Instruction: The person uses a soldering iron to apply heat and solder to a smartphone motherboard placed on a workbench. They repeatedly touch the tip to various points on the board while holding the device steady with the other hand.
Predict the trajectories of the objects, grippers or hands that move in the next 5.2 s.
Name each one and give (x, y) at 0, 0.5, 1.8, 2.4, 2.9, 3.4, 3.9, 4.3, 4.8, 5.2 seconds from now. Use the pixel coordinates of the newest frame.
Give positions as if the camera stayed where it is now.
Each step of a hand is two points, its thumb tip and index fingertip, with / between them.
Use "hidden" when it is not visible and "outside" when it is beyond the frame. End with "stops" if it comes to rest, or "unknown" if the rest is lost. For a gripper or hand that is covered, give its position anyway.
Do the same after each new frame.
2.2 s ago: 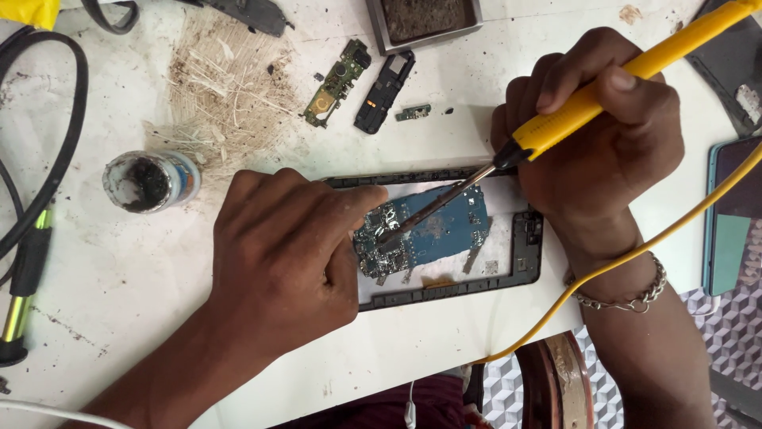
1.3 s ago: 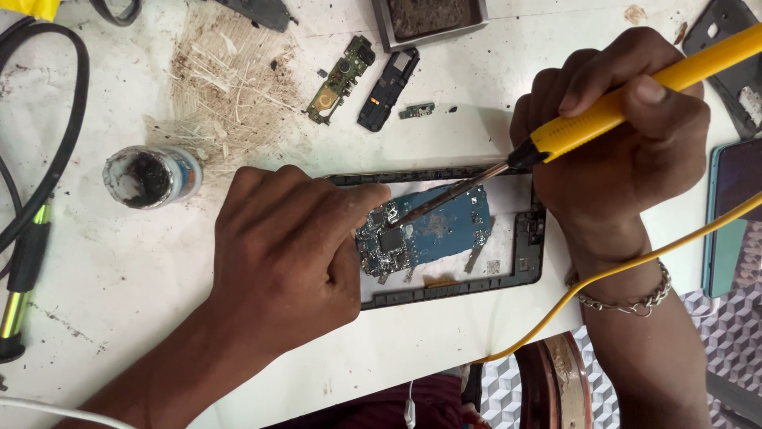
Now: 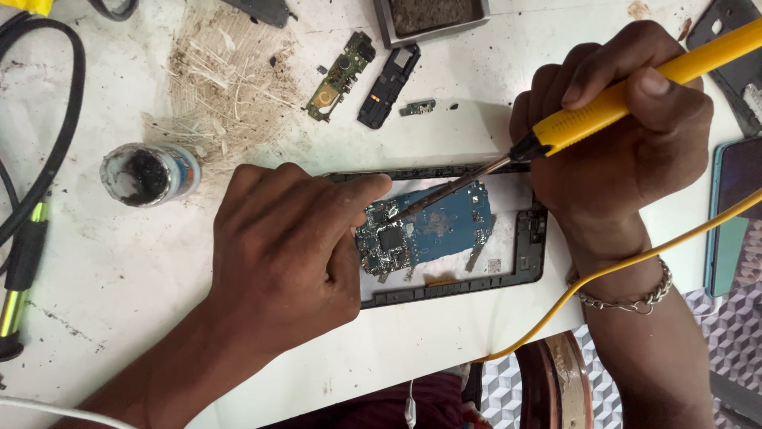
yellow soldering iron: (577, 122) (574, 122) (569, 120) (565, 129) (556, 136) (555, 136) (556, 135) (561, 131) (555, 132) (551, 132)
right hand: (658, 70)/(593, 115) (652, 72)/(586, 112) (647, 67)/(583, 112) (635, 75)/(566, 124) (617, 86)/(558, 134) (620, 85)/(563, 136) (623, 84)/(565, 137) (625, 79)/(564, 131) (617, 79)/(558, 131) (618, 80)/(556, 133)

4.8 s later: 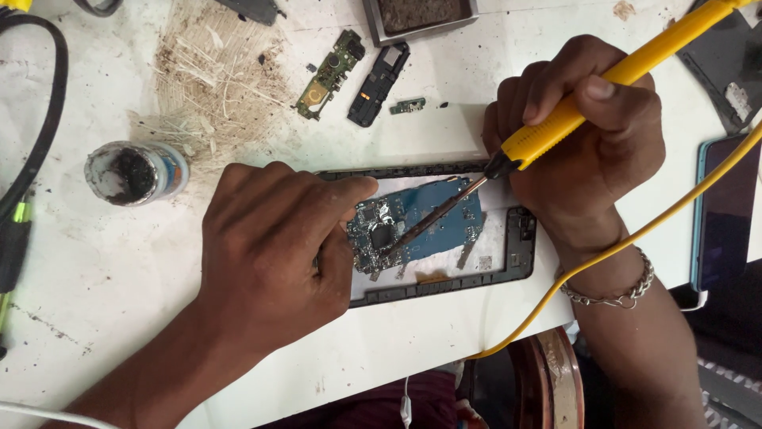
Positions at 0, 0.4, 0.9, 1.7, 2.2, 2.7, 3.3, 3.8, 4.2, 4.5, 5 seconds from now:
right hand: (607, 78)/(549, 130) (607, 79)/(547, 132) (606, 81)/(547, 131) (607, 83)/(547, 128) (605, 89)/(548, 129) (608, 91)/(550, 134) (613, 91)/(551, 137) (617, 91)/(547, 137) (616, 94)/(547, 135) (621, 88)/(549, 131) (619, 84)/(549, 131)

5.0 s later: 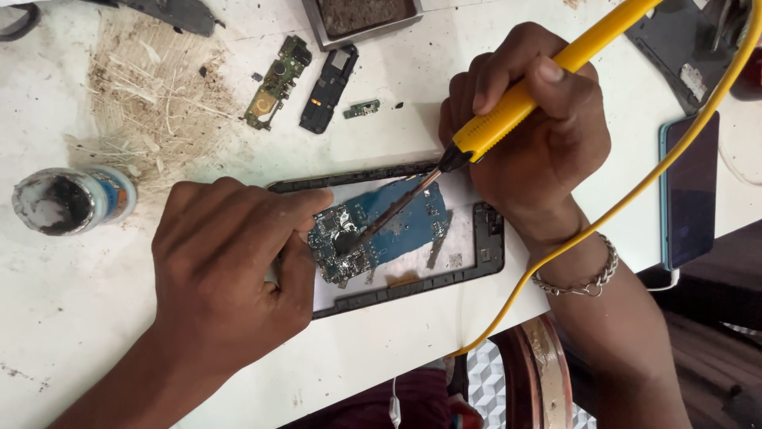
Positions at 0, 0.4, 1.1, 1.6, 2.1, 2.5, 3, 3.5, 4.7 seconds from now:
yellow soldering iron: (492, 124) (488, 130) (484, 128) (482, 130) (488, 135) (481, 136) (481, 134) (486, 132) (396, 368)
blue smartphone motherboard: (377, 230) (376, 230) (374, 229) (374, 230) (373, 235) (371, 236) (371, 234) (374, 232) (361, 234)
left hand: (290, 225)/(321, 196) (290, 226)/(320, 196) (286, 234)/(315, 208) (285, 232)/(315, 205) (287, 232)/(320, 208) (287, 231)/(317, 208) (280, 233)/(315, 207) (286, 229)/(315, 205) (303, 309)/(261, 266)
right hand: (550, 67)/(495, 119) (545, 73)/(488, 119) (544, 70)/(488, 118) (541, 71)/(484, 119) (546, 77)/(488, 129) (542, 78)/(482, 128) (540, 76)/(484, 129) (541, 75)/(484, 126) (383, 370)/(388, 349)

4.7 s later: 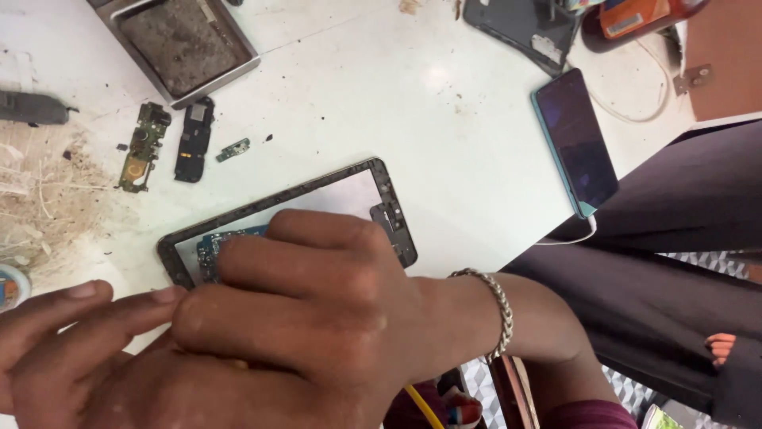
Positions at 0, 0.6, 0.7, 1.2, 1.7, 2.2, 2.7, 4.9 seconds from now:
yellow soldering iron: (238, 363) (269, 395) (248, 399) (181, 396) (83, 369) (69, 367) (61, 372) (139, 380)
left hand: (201, 339)/(152, 312) (252, 386)/(242, 324) (245, 387)/(238, 330) (224, 372)/(214, 332) (96, 292)/(65, 276) (87, 305)/(61, 296) (78, 308)/(46, 300) (150, 367)/(155, 347)
right hand: (229, 368)/(222, 348) outside/(324, 401) (291, 415)/(316, 407) (558, 229)/(569, 203) (575, 206)/(602, 172) (594, 204)/(608, 162) (607, 218)/(601, 186) (567, 251)/(594, 219)

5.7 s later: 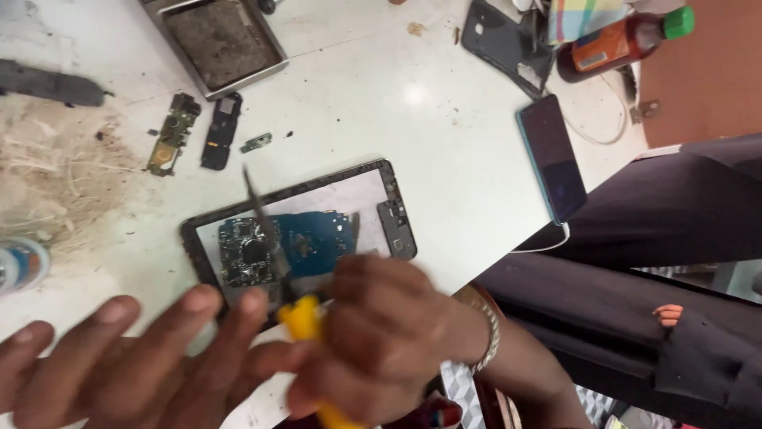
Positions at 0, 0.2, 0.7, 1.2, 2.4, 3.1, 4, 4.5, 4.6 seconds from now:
yellow soldering iron: (312, 346) (517, 150) (347, 55) (332, 67) (331, 72) (344, 65) (338, 57) (329, 64) (328, 65)
left hand: (253, 377)/(238, 303) (217, 338)/(165, 266) (162, 277)/(139, 210) (167, 279)/(195, 233) (210, 265)/(228, 232) (230, 272)/(229, 213) (238, 301)/(222, 223) stops
right hand: (273, 385)/(299, 330) (479, 156)/(508, 115) outside/(346, 44) (356, 11)/(333, 56) (345, 17)/(331, 63) (367, 16)/(343, 56) (372, 1)/(336, 49) (362, 15)/(329, 52) (361, 15)/(328, 52)

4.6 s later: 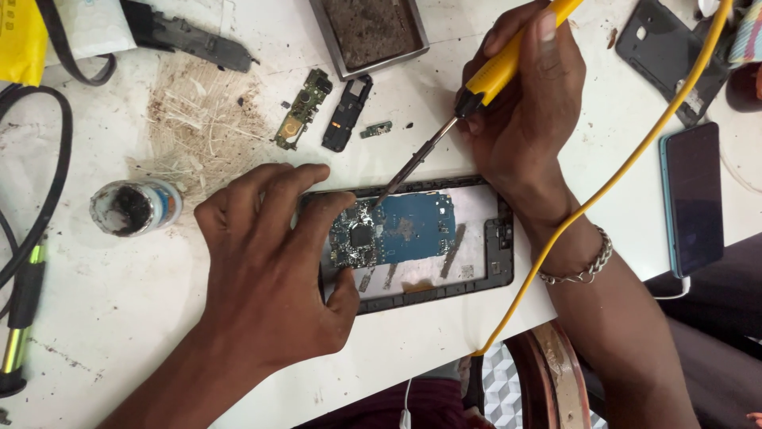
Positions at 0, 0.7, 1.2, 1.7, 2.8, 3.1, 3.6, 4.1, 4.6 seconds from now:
left hand: (340, 279)/(343, 201) (338, 277)/(341, 187) (344, 282)/(347, 187) (354, 277)/(345, 198) (359, 270)/(344, 197) (360, 270)/(345, 196) (371, 266)/(345, 204) (371, 284)/(344, 167) (369, 276)/(344, 168)
right hand: (562, 26)/(496, 57) (570, 22)/(498, 62) (578, 22)/(501, 63) (573, 20)/(497, 60) (574, 25)/(497, 65) (585, 26)/(508, 61) (579, 25)/(507, 58) (573, 23)/(498, 60) (572, 26)/(494, 64)

